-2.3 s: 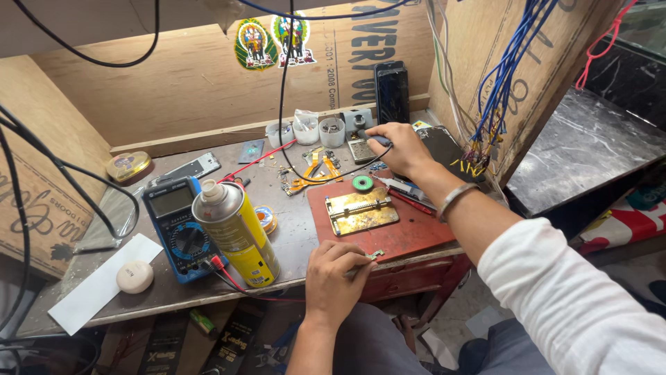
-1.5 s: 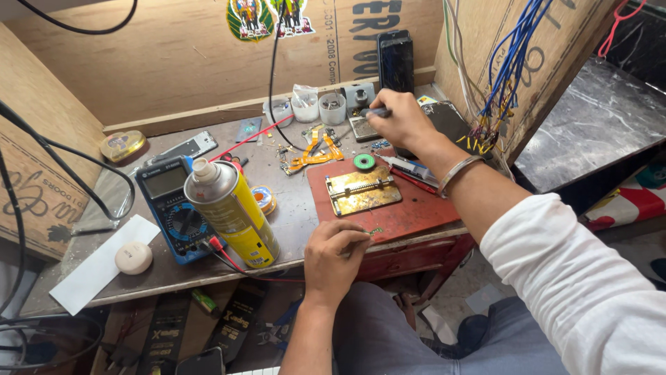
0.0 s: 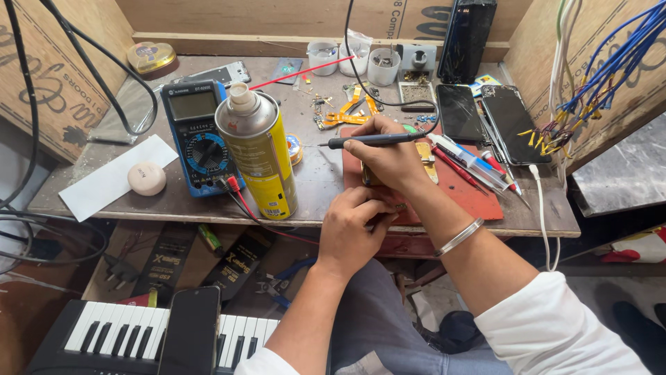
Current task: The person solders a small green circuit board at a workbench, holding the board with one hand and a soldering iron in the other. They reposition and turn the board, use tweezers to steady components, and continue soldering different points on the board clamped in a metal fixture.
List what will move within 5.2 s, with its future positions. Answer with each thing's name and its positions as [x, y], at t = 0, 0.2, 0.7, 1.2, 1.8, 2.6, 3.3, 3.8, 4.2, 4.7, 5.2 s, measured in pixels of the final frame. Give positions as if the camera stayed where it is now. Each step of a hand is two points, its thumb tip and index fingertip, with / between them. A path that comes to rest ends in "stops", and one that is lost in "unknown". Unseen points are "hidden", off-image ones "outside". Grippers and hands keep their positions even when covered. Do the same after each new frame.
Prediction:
blue-grey soldering iron: [370, 140] [370, 140] [369, 140] [390, 145] [422, 203] [485, 229] [483, 231] stops
left hand: [393, 215]/[390, 211] [393, 215]/[390, 210] [392, 215]/[389, 209] [389, 214]/[388, 207] [409, 194]/[402, 184] [386, 213]/[376, 198] stops
right hand: [348, 145]/[356, 141] [348, 145]/[356, 141] [347, 146]/[356, 140] [363, 144]/[372, 140] [404, 207]/[404, 189] [436, 212]/[447, 208] [434, 220]/[445, 217] stops

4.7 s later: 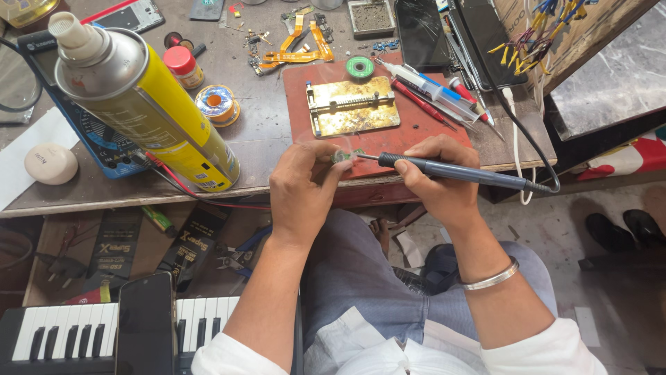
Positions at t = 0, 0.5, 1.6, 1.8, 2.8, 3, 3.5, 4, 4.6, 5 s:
blue-grey soldering iron: [452, 171] [451, 172] [451, 174] [452, 174] [455, 173] [457, 173] [457, 172] [475, 160] [465, 166] [459, 169]
right hand: [401, 162]/[412, 158] [401, 163]/[411, 158] [400, 163]/[411, 159] [401, 161]/[413, 158] [406, 161]/[416, 158] [406, 162]/[416, 160] [407, 160]/[416, 158] [433, 149]/[445, 146] [415, 158]/[426, 154] [407, 161]/[418, 156]

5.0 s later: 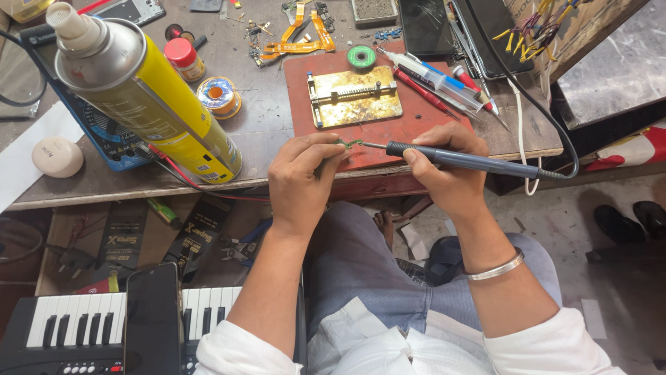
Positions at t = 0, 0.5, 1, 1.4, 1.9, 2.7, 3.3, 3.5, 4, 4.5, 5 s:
right hand: [409, 152]/[420, 147] [402, 155]/[412, 148] [400, 154]/[410, 148] [400, 154]/[410, 149] [399, 154]/[411, 148] [401, 156]/[411, 150] [402, 155]/[411, 150] [401, 156]/[411, 150] [420, 145]/[432, 140] [409, 153]/[421, 149] [410, 147]/[411, 135]

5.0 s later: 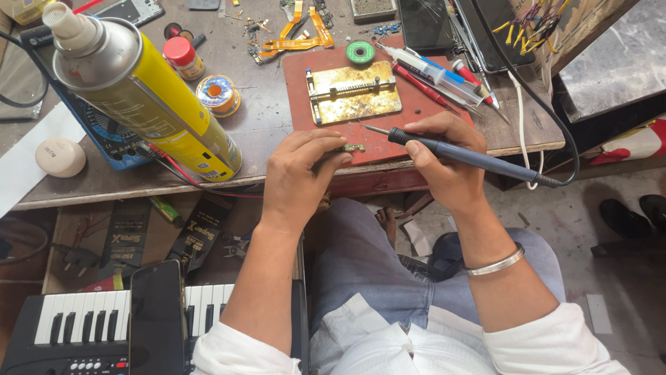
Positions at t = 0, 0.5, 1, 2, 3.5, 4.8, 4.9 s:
right hand: [411, 143]/[411, 130] [400, 152]/[407, 137] [402, 157]/[409, 143] [401, 156]/[406, 142] [414, 147]/[420, 136] [413, 150]/[417, 133] [409, 148]/[412, 134]

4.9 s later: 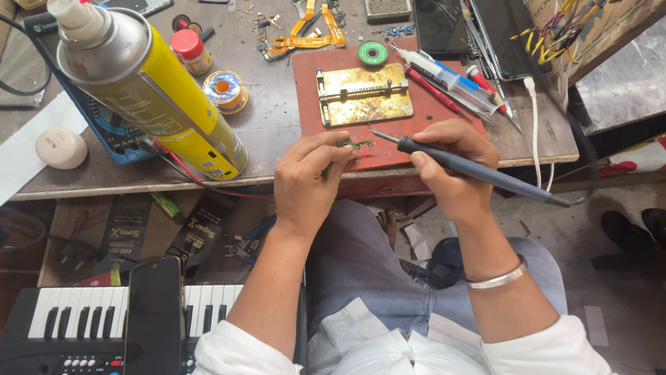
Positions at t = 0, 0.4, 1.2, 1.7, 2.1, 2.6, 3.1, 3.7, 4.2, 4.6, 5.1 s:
blue-grey soldering iron: [465, 167] [464, 176] [462, 177] [462, 177] [465, 174] [464, 175] [465, 175] [464, 175] [461, 175] [461, 176] [455, 177]
right hand: [418, 154]/[422, 139] [410, 165]/[412, 148] [406, 164]/[409, 147] [406, 164]/[408, 148] [409, 162]/[411, 146] [408, 163]/[410, 147] [409, 162]/[411, 148] [409, 162]/[411, 148] [409, 163]/[411, 149] stops

